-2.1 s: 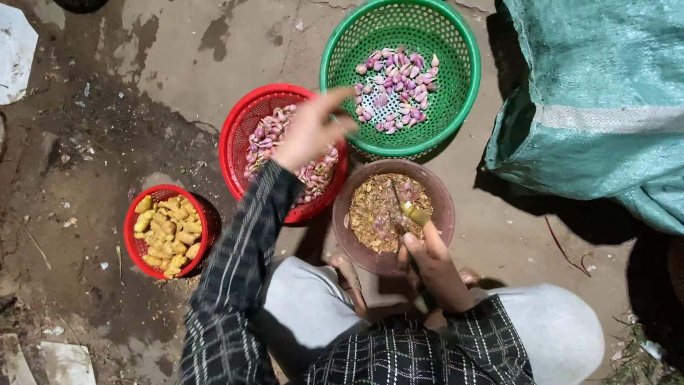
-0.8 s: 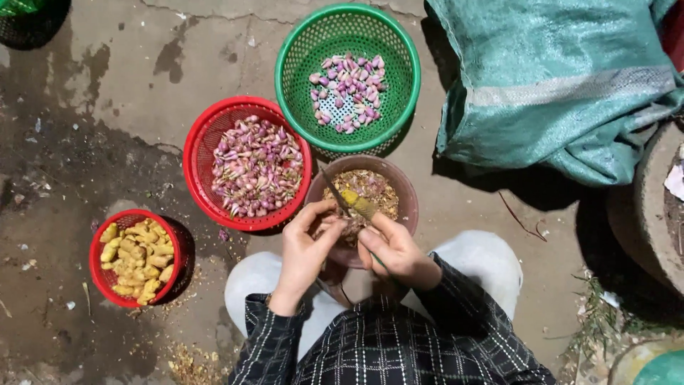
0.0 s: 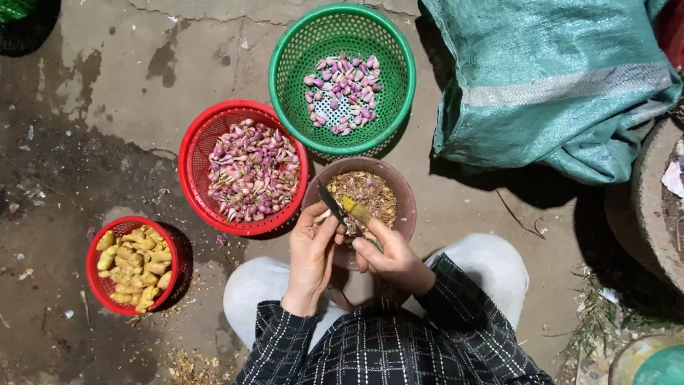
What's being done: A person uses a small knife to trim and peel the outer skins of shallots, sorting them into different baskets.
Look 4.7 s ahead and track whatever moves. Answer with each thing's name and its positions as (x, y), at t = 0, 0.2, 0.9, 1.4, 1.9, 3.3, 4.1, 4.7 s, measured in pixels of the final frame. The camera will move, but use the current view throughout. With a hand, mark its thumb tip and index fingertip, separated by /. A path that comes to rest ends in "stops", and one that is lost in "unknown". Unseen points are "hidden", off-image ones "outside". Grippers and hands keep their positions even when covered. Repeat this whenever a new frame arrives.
purple shallot with long tip: (325, 216) (324, 217) (339, 221) (330, 216) (332, 212) (334, 217) stops
right hand: (351, 238)/(357, 246) (348, 241)/(357, 252) (363, 235)/(357, 214) (363, 243)/(348, 213) (358, 243)/(360, 243) (369, 235)/(356, 233) (363, 238)/(357, 237) (369, 230)/(359, 222)

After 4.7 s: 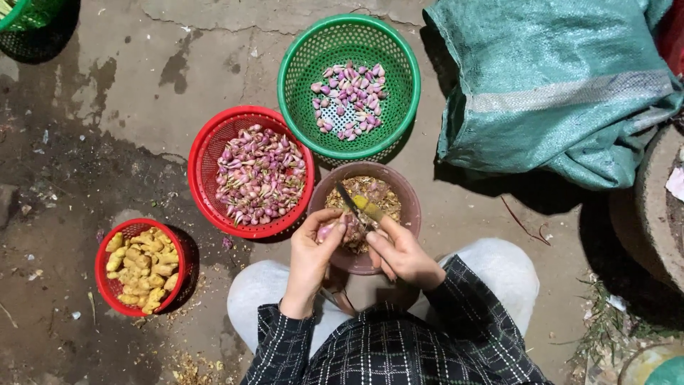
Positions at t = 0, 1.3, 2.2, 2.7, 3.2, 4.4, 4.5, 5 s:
purple shallot with long tip: (338, 222) (360, 207) (343, 214) (343, 220) (343, 219) (349, 222) (349, 221) (347, 213)
left hand: (345, 228)/(340, 214) (360, 223)/(355, 178) (335, 212)/(331, 195) (339, 220)/(336, 206) (345, 226)/(343, 212) (349, 226)/(352, 211) (349, 225)/(351, 214) (345, 223)/(343, 210)
right hand: (373, 233)/(363, 225) (389, 231)/(376, 221) (380, 231)/(367, 223) (369, 245)/(357, 219) (369, 245)/(365, 210) (374, 239)/(365, 234) (375, 241)/(363, 227) (378, 239)/(363, 215)

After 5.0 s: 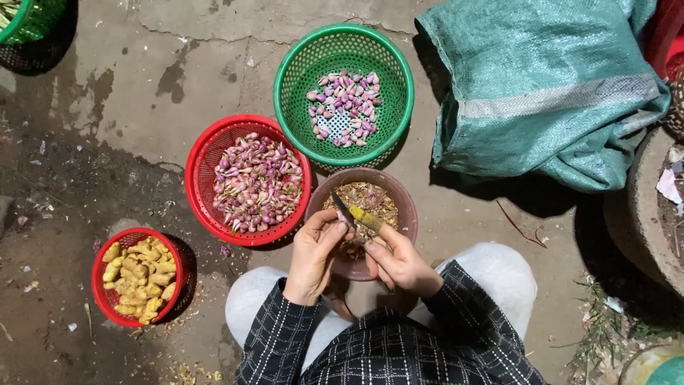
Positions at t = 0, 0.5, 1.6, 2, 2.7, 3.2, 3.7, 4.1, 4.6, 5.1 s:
small knife with green handle: (356, 227) (362, 229) (362, 234) (354, 237) (390, 236) (364, 230) (357, 224) (357, 215) (339, 243) (343, 240)
pale slender shallot: hidden hidden hidden hidden hidden hidden hidden (258, 160) (316, 226) (320, 231)
left hand: (342, 227)/(341, 214) (348, 229)/(344, 205) (342, 229)/(339, 208) (348, 231)/(333, 197) (337, 225)/(339, 203) (230, 172)/(227, 169) (241, 176)/(244, 173) (267, 166)/(256, 154) (319, 239)/(312, 224) (330, 235)/(319, 227)
right hand: (375, 243)/(361, 219) (378, 238)/(366, 233) (378, 244)/(360, 225) (371, 249)/(364, 243) (393, 226)/(384, 202) (370, 245)/(361, 219) (360, 240)/(356, 212) (368, 229)/(362, 199) (350, 259)/(339, 251) (354, 257)/(344, 254)

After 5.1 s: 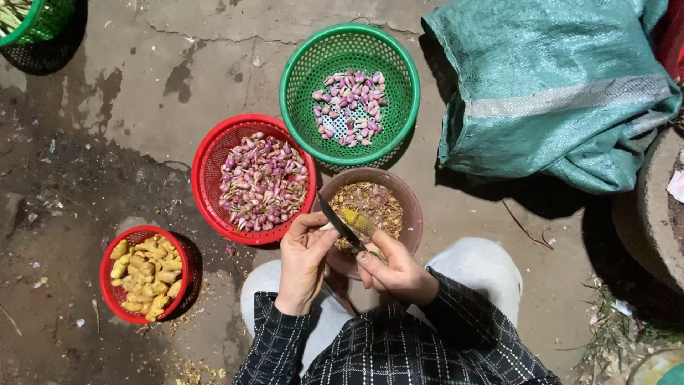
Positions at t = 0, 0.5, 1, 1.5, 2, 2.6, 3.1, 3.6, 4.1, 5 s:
small knife with green handle: (352, 235) (371, 236) (364, 240) (362, 234) (367, 225) (384, 217) (379, 209) (352, 229) (363, 228) (354, 231)
pale slender shallot: (329, 227) (337, 222) (332, 222) (336, 221) (354, 235) hidden hidden hidden hidden hidden
small pale pink shallot: hidden hidden hidden hidden hidden hidden (256, 128) (332, 218) (357, 248) (340, 225)
left hand: (339, 230)/(328, 222) (341, 231)/(334, 218) (330, 228)/(328, 215) (334, 224)/(332, 214) (351, 241)/(355, 231) (259, 145)/(250, 146) (252, 135)/(250, 128) (342, 237)/(337, 217) (363, 260)/(360, 240) (348, 229)/(336, 224)
right hand: (363, 253)/(353, 249) (377, 236)/(363, 204) (371, 243)/(352, 213) (372, 241)/(354, 219) (377, 238)/(368, 216) (389, 232)/(386, 208) (387, 227)/(381, 200) (366, 242)/(361, 244) (370, 231)/(358, 208) (367, 243)/(354, 237)

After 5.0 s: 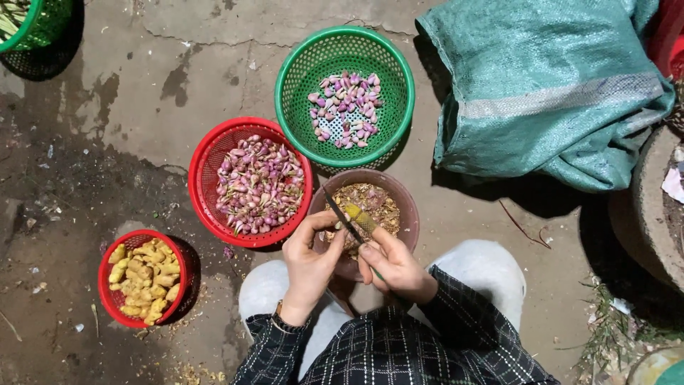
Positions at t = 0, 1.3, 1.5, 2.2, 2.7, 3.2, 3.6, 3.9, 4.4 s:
small knife with green handle: (354, 232) (353, 238) (367, 225) (369, 222) (361, 224) (361, 227) (376, 223) (361, 228) (366, 222)
small pale pink shallot: (340, 227) (332, 229) (360, 237) (355, 209) (348, 216) (346, 216) (356, 215) stops
small round pink shallot: hidden (317, 232) (331, 240) hidden hidden hidden hidden hidden hidden
left hand: (348, 230)/(336, 225) (340, 229)/(333, 219) (362, 245)/(358, 230) (349, 209)/(359, 185) (346, 220)/(342, 207) (348, 219)/(342, 208) (358, 224)/(353, 209) (353, 223)/(353, 208) (349, 221)/(348, 209)
right hand: (366, 245)/(354, 238) (364, 254)/(349, 230) (377, 235)/(371, 204) (380, 236)/(369, 229) (375, 242)/(362, 217) (373, 245)/(359, 224) (383, 234)/(373, 205) (374, 242)/(369, 238) (380, 237)/(366, 221)

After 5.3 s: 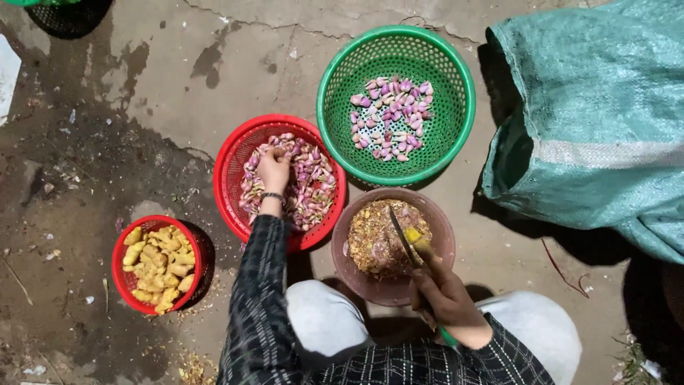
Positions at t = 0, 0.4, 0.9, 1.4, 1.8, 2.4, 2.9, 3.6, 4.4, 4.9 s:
small knife with green handle: (411, 257) (393, 270) (391, 291) (388, 281) (393, 280) (391, 282) (400, 290) (394, 283) (408, 283) (400, 286)
plump purple shallot: (284, 153) (346, 227) (366, 271) (373, 278) (376, 270) (370, 278) (377, 261) (386, 271) stops
left hand: (286, 159)/(283, 155) (344, 239)/(342, 215) (369, 280)/(365, 261) (379, 287)/(373, 265) (378, 281)/(373, 261) (382, 277)/(380, 273) (373, 272)/(373, 249) (376, 280)/(378, 266) (384, 282)/(377, 263) (381, 281)/(375, 263)
right hand: (418, 280)/(412, 244) (404, 297)/(396, 247) (401, 312)/(402, 316) (402, 301)/(390, 264) (407, 299)/(391, 272) (400, 303)/(389, 288) (414, 290)/(407, 296) (412, 297)/(394, 271) (424, 291)/(422, 303) (418, 296)/(403, 293)

